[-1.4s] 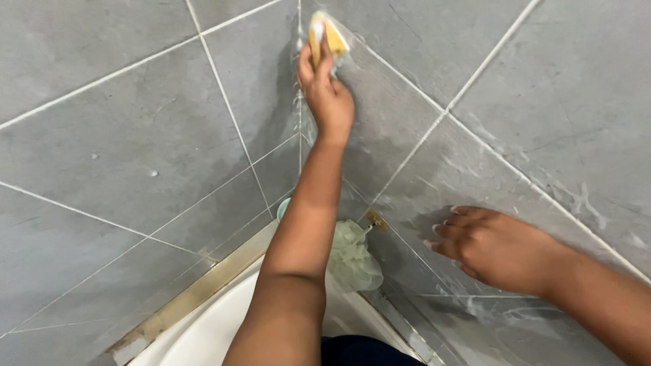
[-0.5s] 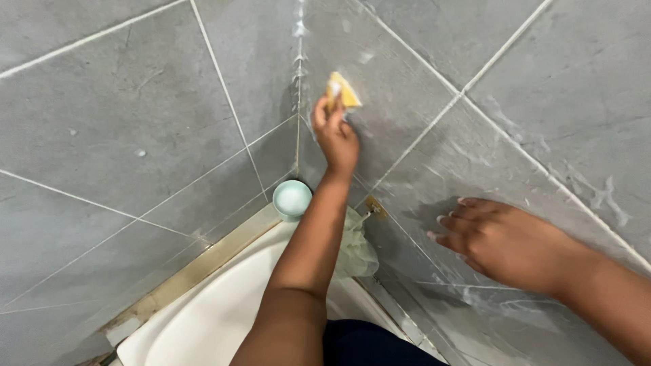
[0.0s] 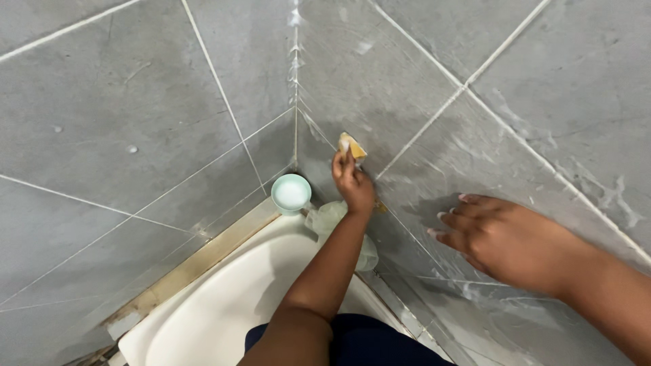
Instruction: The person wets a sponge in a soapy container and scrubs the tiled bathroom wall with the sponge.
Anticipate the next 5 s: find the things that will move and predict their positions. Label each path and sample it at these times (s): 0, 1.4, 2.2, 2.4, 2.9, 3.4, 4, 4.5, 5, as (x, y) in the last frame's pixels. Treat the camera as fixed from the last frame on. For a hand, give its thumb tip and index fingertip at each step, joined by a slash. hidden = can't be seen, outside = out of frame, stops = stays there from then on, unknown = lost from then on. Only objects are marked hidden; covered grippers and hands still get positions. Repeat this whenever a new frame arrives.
yellow sponge: (352, 147) (363, 240) (452, 331) (494, 351) (507, 304) (475, 251) (453, 223) (507, 272) (501, 298)
left hand: (351, 170)/(346, 146) (363, 250)/(342, 217) (421, 345)/(432, 323) (432, 354)/(442, 324) (428, 355)/(435, 327) (418, 350)/(418, 324) (385, 321)/(390, 302) (377, 298)/(385, 282) (400, 300)/(407, 277)
right hand: (470, 249)/(437, 230) (483, 280)/(455, 252) (453, 357)/(468, 338) outside/(504, 358) (518, 336)/(508, 316) (489, 287)/(481, 274) (460, 259)/(450, 236) (506, 300)/(496, 280) (489, 308)/(490, 301)

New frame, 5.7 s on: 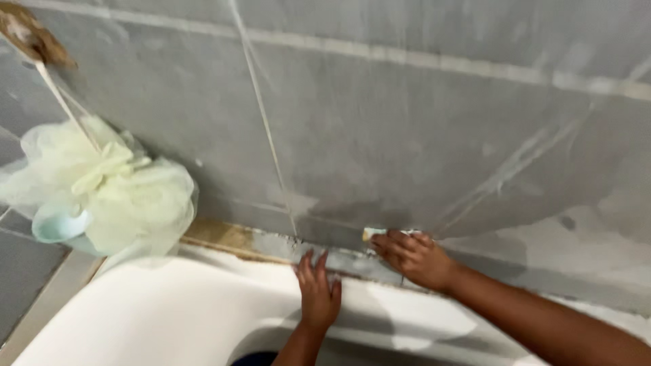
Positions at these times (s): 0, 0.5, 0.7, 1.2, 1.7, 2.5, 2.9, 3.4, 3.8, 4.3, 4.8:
yellow sponge: (375, 237) (371, 233) (367, 173) (322, 151) (286, 173) (357, 263) (389, 234) (394, 247) (417, 179) (358, 134) (302, 123)
left hand: (334, 280)/(322, 252) (330, 273)/(316, 248) (336, 273)/(320, 247) (339, 279)/(320, 248) (340, 284)/(327, 262) (339, 287)/(326, 264) (336, 286)/(319, 253) (334, 285)/(319, 252) (334, 283)/(317, 250) (336, 279)/(321, 248) (337, 279)/(322, 247)
right hand: (390, 249)/(374, 239) (387, 243)/(374, 232) (384, 190)/(376, 180) (349, 163)/(335, 148) (319, 176)/(298, 171) (369, 268)/(349, 253) (400, 255)/(390, 240) (403, 262)/(388, 252) (416, 210)/(401, 202) (351, 178)/(337, 165) (321, 164)/(295, 153)

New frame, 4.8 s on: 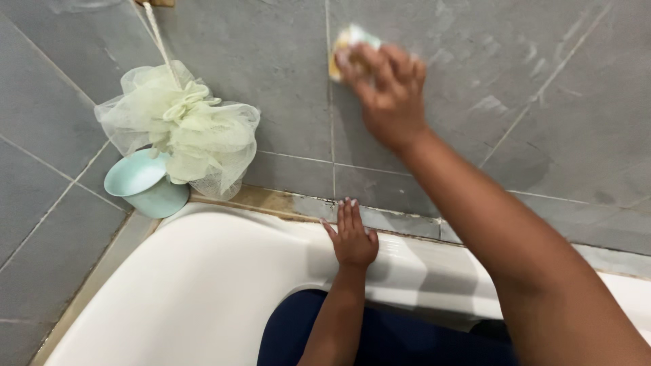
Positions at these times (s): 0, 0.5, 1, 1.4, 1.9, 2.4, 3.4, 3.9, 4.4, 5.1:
yellow sponge: (352, 53) outside outside (443, 126) (427, 182) (394, 195) (342, 190) (372, 200) (411, 211) (427, 72)
left hand: (368, 232)/(353, 202) (368, 231)/(352, 202) (362, 232)/(349, 202) (361, 232)/(349, 203) (360, 234)/(348, 204) (365, 237)/(352, 205) (369, 233)/(356, 218) (368, 234)/(358, 220) (364, 236)/(352, 204) (364, 236)/(351, 206)
right hand: (365, 97)/(346, 80) (384, 41)/(361, 16) (501, 41)/(481, 19) (466, 133)/(450, 121) (442, 190)/(436, 185) (407, 197)/(396, 188) (348, 187)/(332, 173) (387, 209)/(364, 198) (426, 214)/(408, 200) (448, 108)/(436, 93)

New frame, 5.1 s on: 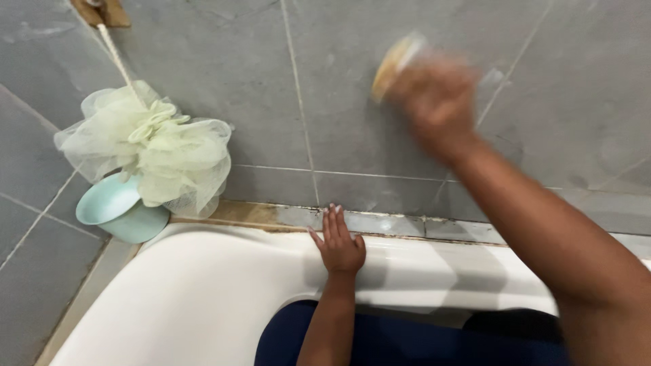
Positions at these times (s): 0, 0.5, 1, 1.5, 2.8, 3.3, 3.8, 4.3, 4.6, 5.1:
yellow sponge: (398, 67) (308, 106) (312, 162) (385, 177) (352, 158) outside (448, 43) (383, 119) (306, 141) (337, 169)
left hand: (353, 237)/(337, 208) (360, 235)/(341, 206) (360, 235)/(341, 210) (352, 239)/(336, 211) (354, 174)/(337, 137) (456, 27)/(439, 6) (418, 85)/(411, 64) (378, 147)/(371, 139) (329, 155)/(319, 153) (348, 183)/(336, 177)
right hand: (421, 102)/(409, 88) (335, 120)/(318, 107) (334, 172)/(315, 160) (405, 177)/(382, 166) (422, 218)/(426, 197) (439, 234)/(441, 218) (431, 240)/(433, 218) (431, 240)/(434, 223) (433, 241)/(435, 224) (436, 243)/(437, 225)

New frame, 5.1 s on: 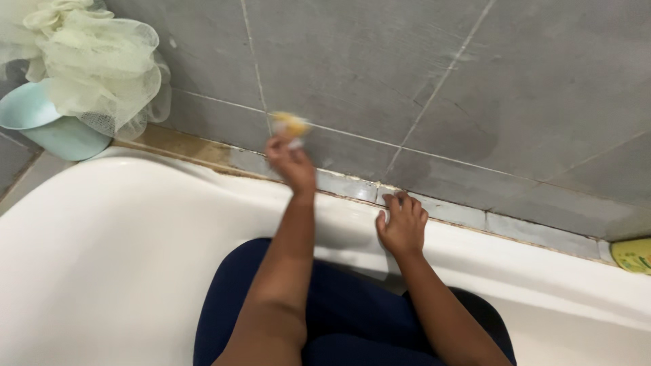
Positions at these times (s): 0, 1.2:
yellow sponge: (290, 126) (295, 166)
left hand: (301, 142)/(289, 134) (290, 174)/(297, 163)

